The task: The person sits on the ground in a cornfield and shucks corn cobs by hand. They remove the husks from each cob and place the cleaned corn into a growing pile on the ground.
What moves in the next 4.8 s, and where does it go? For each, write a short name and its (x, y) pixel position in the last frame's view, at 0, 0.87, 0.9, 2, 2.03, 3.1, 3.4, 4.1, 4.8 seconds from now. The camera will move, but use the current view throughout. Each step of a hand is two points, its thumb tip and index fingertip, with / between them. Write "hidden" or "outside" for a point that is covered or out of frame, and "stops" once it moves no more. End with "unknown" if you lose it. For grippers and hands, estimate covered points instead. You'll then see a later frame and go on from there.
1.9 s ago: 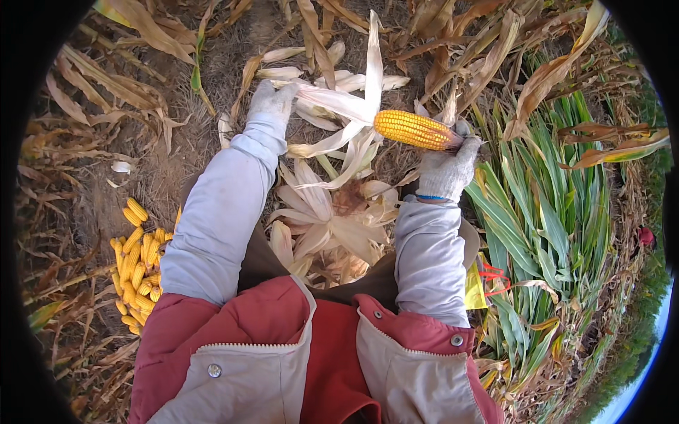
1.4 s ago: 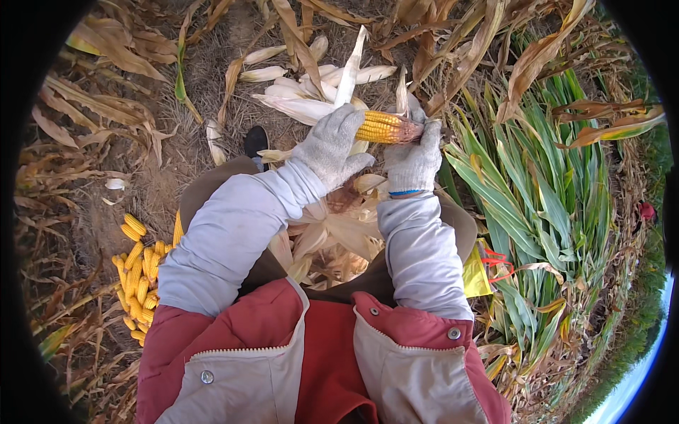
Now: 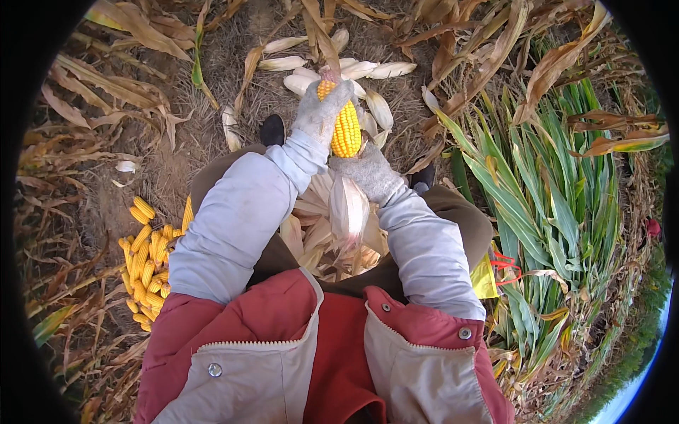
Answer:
ear of corn: (342, 120) (302, 83) (294, 82) (186, 207) stops
ear of corn: (231, 128) (231, 128) (231, 128) (231, 128) (231, 128) (231, 128) (223, 123) (198, 119) (388, 125)
bunch of pale corn husks: (349, 201) (354, 156) (354, 156) (354, 156) (354, 156) (354, 156) (354, 156) (354, 156) hidden
left hand: (347, 87)/(347, 87) (283, 54)/(289, 56) (277, 53)/(281, 54) (208, 177)/(205, 180) (216, 173)/(213, 177) (223, 146)/(228, 147) (231, 139)/(230, 148) (197, 111)/(199, 113) (362, 62)/(362, 58)
right hand: (331, 162)/(332, 143) (336, 211)/(332, 174) (339, 215)/(335, 179) (344, 208)/(342, 183) (344, 208)/(342, 183) (338, 212)/(336, 186) (339, 212)/(337, 187) (328, 194)/(326, 168) (372, 142)/(378, 120)

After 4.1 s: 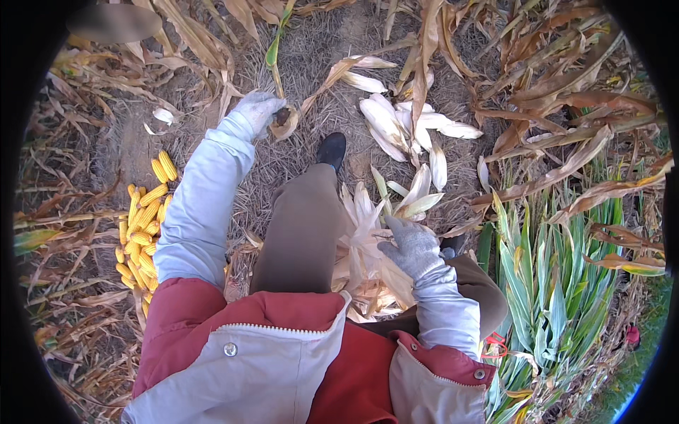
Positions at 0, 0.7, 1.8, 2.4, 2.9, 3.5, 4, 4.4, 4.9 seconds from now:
ear of corn: (280, 117) (478, 220) (490, 218) (463, 236) (457, 249) (480, 229) (483, 226) (454, 232) (468, 222)
tuft of brown corn silk: hidden (492, 151) hidden (496, 185) (510, 197) (524, 209) (516, 209) (481, 181) (458, 183)
left hand: (276, 103)/(276, 104) (477, 147)/(473, 138) (472, 215)/(473, 199) (476, 210)/(468, 205) (470, 214)/(465, 216) (424, 272)/(424, 258) (447, 241)/(448, 204) (471, 204)/(467, 185) (454, 199)/(443, 184)
right hand: (383, 245)/(388, 219) (449, 219)/(455, 196) (445, 205)/(464, 190) (482, 206)/(458, 187) (471, 201)/(457, 189) (515, 221)/(502, 201) (502, 218)/(482, 195) (462, 204)/(459, 187) (442, 211)/(461, 199)

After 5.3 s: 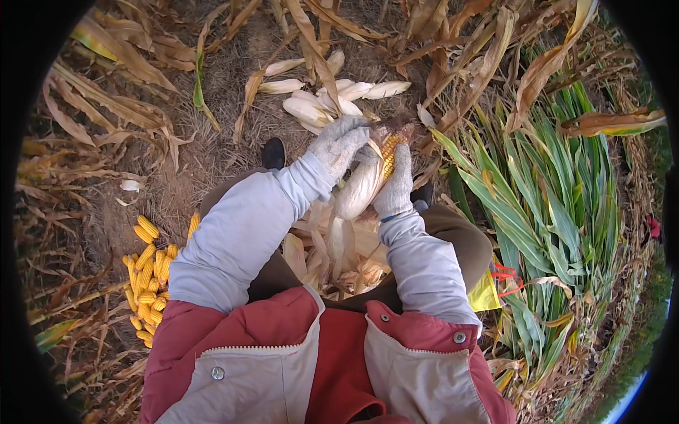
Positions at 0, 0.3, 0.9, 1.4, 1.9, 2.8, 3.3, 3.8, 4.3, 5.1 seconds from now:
ear of corn: (371, 173) (407, 163) (390, 168) (377, 168) (380, 172) (418, 145) (393, 160) (370, 174) (364, 176) (363, 178)
tuft of brown corn silk: (402, 124) (408, 125) (420, 127) (399, 125) (398, 124) (477, 155) (433, 113) (404, 118) (372, 126) (366, 122)
left hand: (364, 133)/(370, 129) (353, 148)/(357, 145) (374, 157)/(366, 143) (367, 157)/(359, 150) (367, 146)/(364, 142) (301, 104)/(309, 100) (343, 122)/(338, 105) (371, 126)/(376, 122) (363, 136)/(356, 133) (361, 135)/(357, 134)
right hand: (400, 146)/(378, 134) (447, 142)/(432, 130) (419, 145)/(404, 135) (396, 149)/(393, 137) (402, 149)/(382, 139) (447, 143)/(438, 137) (406, 144)/(403, 138) (390, 152)/(360, 150) (367, 159)/(364, 147) (372, 155)/(366, 144)

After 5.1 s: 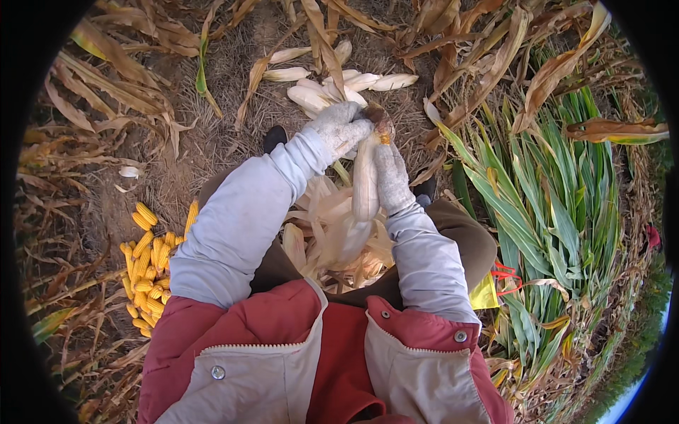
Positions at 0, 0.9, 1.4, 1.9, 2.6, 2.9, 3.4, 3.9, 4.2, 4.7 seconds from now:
ear of corn: (369, 170) (382, 166) (399, 154) (441, 151) (396, 142) (382, 142) (371, 144) (386, 149) (375, 137) (437, 142)
tuft of brown corn silk: (375, 113) hidden hidden hidden (414, 94) (387, 95) (340, 101) (340, 97) (340, 95) (355, 117)
left hand: (369, 126)/(365, 125) (372, 122)/(377, 127) (351, 106)/(358, 108) (315, 115)/(306, 101) (377, 164)/(378, 138) (372, 125)/(366, 100) (350, 108)/(349, 107) (367, 112)/(371, 110) (351, 105)/(363, 109) (301, 86)/(311, 98)
right hand: (379, 147)/(373, 136) (403, 148)/(378, 137) (428, 140)/(412, 129) (478, 142)/(466, 134) (387, 142)/(387, 131) (365, 152)/(374, 138) (363, 156)/(369, 134) (386, 154)/(378, 138) (377, 150)/(378, 129) (461, 140)/(452, 134)

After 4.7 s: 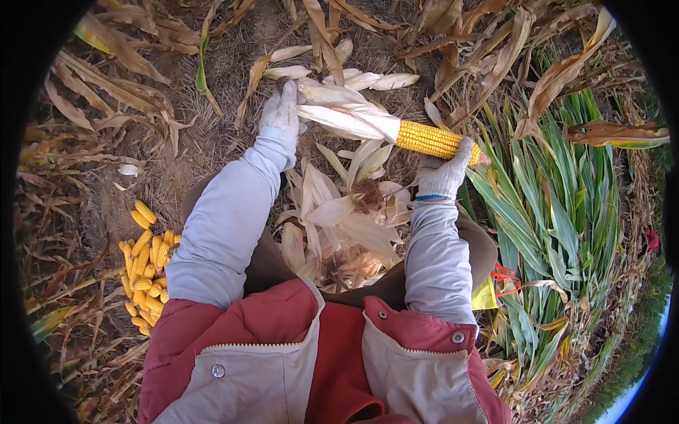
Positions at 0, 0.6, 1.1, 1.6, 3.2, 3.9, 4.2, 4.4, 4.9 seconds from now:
ear of corn: (437, 142) (426, 147) (447, 146) (415, 148) (428, 153) (242, 102) (103, 254) (152, 276) (152, 276)
tuft of brown corn silk: (356, 117) (371, 142) (332, 109) hidden (370, 139) (261, 140) (171, 143) (296, 119) (373, 139)
left hand: (300, 86)/(310, 97) (368, 155)/(361, 136) (340, 127)/(330, 114) (378, 183)/(380, 164) (377, 176)/(374, 158) (197, 125)/(224, 113) (126, 166)/(152, 139) (230, 108)/(290, 94) (329, 123)/(360, 127)
right hand: (461, 140)/(452, 135) (457, 138)/(451, 133) (482, 142)/(471, 136) (441, 134)/(431, 125) (479, 148)/(459, 130) (427, 128)/(419, 115) (398, 134)/(393, 130) (373, 149)/(376, 132) (404, 143)/(412, 133)

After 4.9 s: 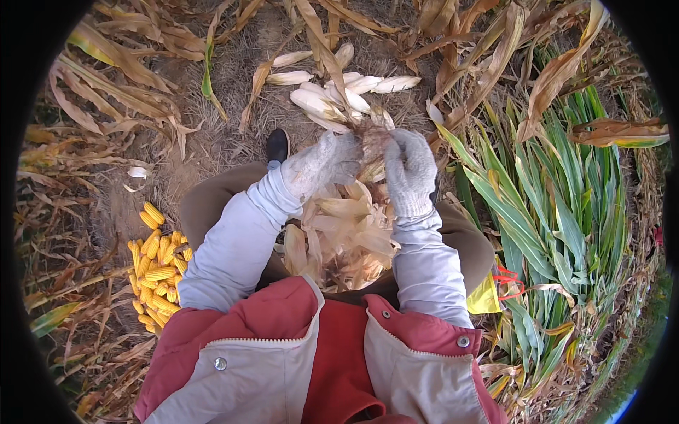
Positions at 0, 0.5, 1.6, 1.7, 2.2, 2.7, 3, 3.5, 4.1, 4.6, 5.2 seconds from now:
ear of corn: (315, 105) (315, 105) (315, 105) (315, 103) (291, 91) (348, 160) (348, 153) (349, 154) (431, 138) (378, 142) (370, 148)
tuft of brown corn silk: (370, 141) (377, 192) (377, 192) (377, 192) hidden hidden hidden hidden hidden hidden hidden
left hand: (318, 126)/(353, 129) (288, 91)/(286, 91) (338, 119)/(338, 114) (338, 120)/(339, 115) (284, 70)/(276, 68) (334, 86)/(347, 83) (330, 86)/(344, 84) (334, 92)/(340, 90) (331, 232)/(334, 219) (369, 112)/(371, 113) (360, 111)/(366, 112)
right hand: (394, 143)/(402, 133) (388, 205)/(391, 179) (390, 226)/(385, 186) (389, 225)/(385, 186) (378, 217)/(377, 183) (359, 171)/(356, 153) (356, 163)/(349, 154) (383, 140)/(355, 129) (441, 139)/(415, 131) (395, 148)/(374, 141) (387, 150)/(364, 147)

